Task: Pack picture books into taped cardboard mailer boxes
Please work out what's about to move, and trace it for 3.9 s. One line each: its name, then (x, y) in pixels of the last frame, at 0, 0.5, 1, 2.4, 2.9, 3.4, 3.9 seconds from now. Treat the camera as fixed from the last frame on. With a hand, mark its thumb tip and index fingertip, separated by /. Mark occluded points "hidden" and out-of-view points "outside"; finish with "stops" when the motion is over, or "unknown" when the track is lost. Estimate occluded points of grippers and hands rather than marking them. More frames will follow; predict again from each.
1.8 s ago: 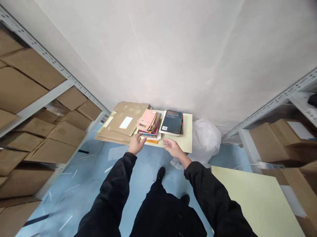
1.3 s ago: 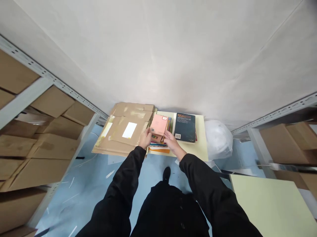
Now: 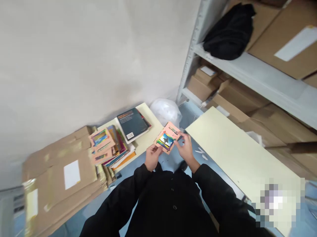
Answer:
small pink picture book: (168, 138) (219, 144) (244, 150) (254, 145) (257, 147) (262, 152) (259, 145)
left hand: (162, 145)/(164, 145) (210, 145)/(206, 145) (238, 149)/(230, 150) (245, 145)/(239, 146) (247, 146)/(240, 145) (253, 153)/(247, 153) (248, 141)/(242, 143)
right hand: (174, 142)/(178, 134) (234, 141)/(228, 143) (263, 147)/(254, 147) (271, 146)/(266, 148) (278, 148)/(271, 149) (275, 146)/(266, 140) (274, 143)/(266, 143)

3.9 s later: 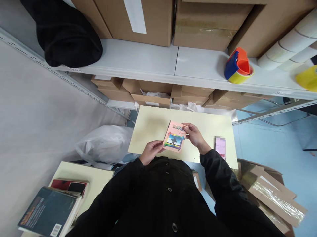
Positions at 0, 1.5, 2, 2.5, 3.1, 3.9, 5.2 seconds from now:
small pink picture book: (175, 136) hidden (145, 115) stops
orange and blue tape dispenser: (238, 66) (238, 66) (238, 66) (238, 66) (234, 67) (198, 133) (201, 141)

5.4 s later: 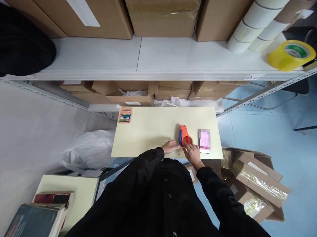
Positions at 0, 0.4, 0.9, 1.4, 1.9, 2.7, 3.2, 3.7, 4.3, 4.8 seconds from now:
white foam wrapping sheet: hidden hidden hidden hidden hidden hidden (83, 155) (88, 151) (85, 152) (71, 154)
left hand: (179, 147)/(176, 141) (153, 153)/(151, 149) (133, 169)/(132, 163) (95, 190)/(98, 182) (93, 166)/(95, 163) (98, 150)/(102, 151) (85, 154)/(88, 152) (83, 158)/(83, 157) (63, 166)/(68, 162) (47, 178)/(48, 171)
right hand: (184, 148)/(184, 143) (170, 150)/(168, 149) (150, 155)/(150, 155) (112, 169)/(114, 168) (100, 155)/(100, 154) (98, 148)/(100, 146) (87, 153)/(87, 151) (91, 148)/(94, 147) (99, 140)/(100, 139) (88, 138)/(94, 135)

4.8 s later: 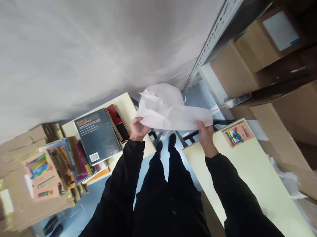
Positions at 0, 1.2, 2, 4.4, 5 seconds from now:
small pink picture book: (238, 134) (238, 134) (238, 134) (256, 146) (248, 213)
white foam wrapping sheet: (172, 116) (218, 178) (221, 180) (212, 166) (212, 166)
left hand: (143, 117)/(145, 108) (196, 150)/(194, 150) (198, 157)/(199, 153) (242, 140)/(243, 137) (232, 203)/(234, 201)

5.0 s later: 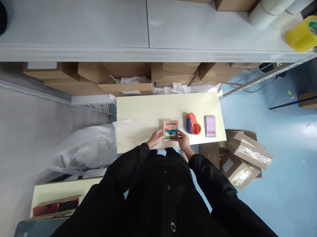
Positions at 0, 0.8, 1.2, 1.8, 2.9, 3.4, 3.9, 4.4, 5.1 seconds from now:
small pink picture book: (170, 130) (175, 131) (169, 130) (169, 130) (171, 130) (170, 131) (170, 131) (168, 131) (162, 134)
white foam wrapping sheet: (148, 132) (148, 132) (148, 132) (145, 134) (145, 134) (145, 133) (144, 132) (143, 128) (145, 139)
left hand: (164, 137)/(167, 133) (162, 145)/(165, 133) (157, 145)/(160, 133) (168, 142)/(167, 134) (169, 144)/(168, 136) (169, 144)/(168, 138) (171, 142)/(170, 136) (170, 144)/(171, 142) (156, 144)/(158, 143)
right hand: (178, 137)/(176, 131) (179, 142)/(178, 132) (174, 142)/(172, 132) (177, 137)/(180, 130) (176, 134)/(176, 132) (180, 132)/(176, 133) (174, 135)/(177, 132) (170, 135)/(174, 131) (167, 137)/(169, 129)

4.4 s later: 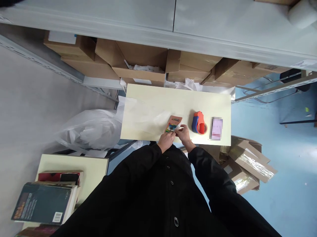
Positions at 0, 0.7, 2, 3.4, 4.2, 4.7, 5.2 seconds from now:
small pink picture book: (173, 125) (166, 127) (168, 126) (152, 128) (143, 116) (134, 94) (136, 95)
white foam wrapping sheet: (149, 118) (148, 129) (157, 129) (150, 129) (143, 117) (136, 96) (138, 97)
left hand: (173, 138)/(174, 137) (159, 137)/(160, 135) (145, 127)/(145, 124) (146, 131)/(142, 127) (138, 125)/(138, 125) (128, 103)/(130, 104) (130, 104)/(131, 100)
right hand: (175, 130)/(179, 127) (170, 131)/(174, 124) (172, 131)/(174, 127) (159, 132)/(161, 127) (151, 119)/(150, 118) (142, 102)/(142, 97) (142, 104)/(142, 98)

